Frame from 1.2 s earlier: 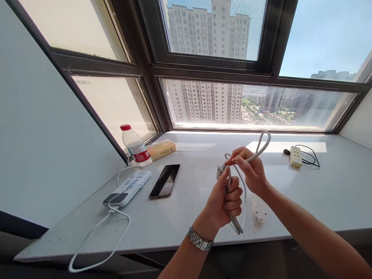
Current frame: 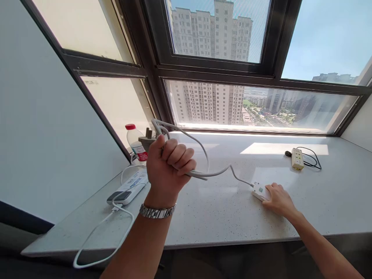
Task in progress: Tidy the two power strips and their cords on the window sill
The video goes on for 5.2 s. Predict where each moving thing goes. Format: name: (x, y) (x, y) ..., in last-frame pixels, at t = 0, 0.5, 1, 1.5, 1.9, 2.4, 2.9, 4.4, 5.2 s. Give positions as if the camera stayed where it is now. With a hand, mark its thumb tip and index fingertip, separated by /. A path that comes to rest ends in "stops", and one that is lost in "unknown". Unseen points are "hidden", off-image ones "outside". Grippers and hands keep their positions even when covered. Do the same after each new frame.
white power strip with grey cord: (262, 192) (274, 156) (260, 150) (239, 167) (250, 171) (258, 183) (252, 214) (248, 173) (241, 167)
left hand: (169, 133)/(164, 161) (198, 188)/(197, 212) (235, 175)/(240, 191) (241, 174)/(229, 186) (246, 179)/(241, 180) (231, 188)/(219, 215) (220, 233)/(220, 247) (235, 165)/(236, 173) (241, 185)/(240, 180)
right hand: (265, 199)/(265, 190) (273, 161)/(274, 151) (257, 154)/(255, 149) (248, 166)/(236, 162) (246, 179)/(243, 165) (258, 189)/(250, 170) (264, 231)/(244, 201) (253, 185)/(240, 165) (241, 180)/(234, 160)

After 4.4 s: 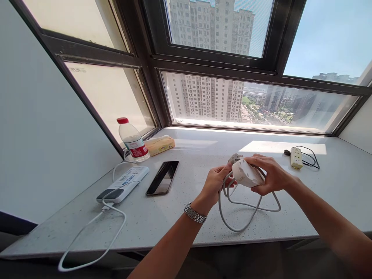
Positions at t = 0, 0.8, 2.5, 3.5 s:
white power strip with grey cord: (248, 173) (241, 166) (302, 174) hidden
left hand: (235, 164)/(236, 172) (241, 185)/(239, 179) (231, 183)/(230, 184) (231, 181)/(230, 184)
right hand: (254, 185)/(241, 164) (240, 179)/(233, 158) (300, 185)/(298, 171) unknown

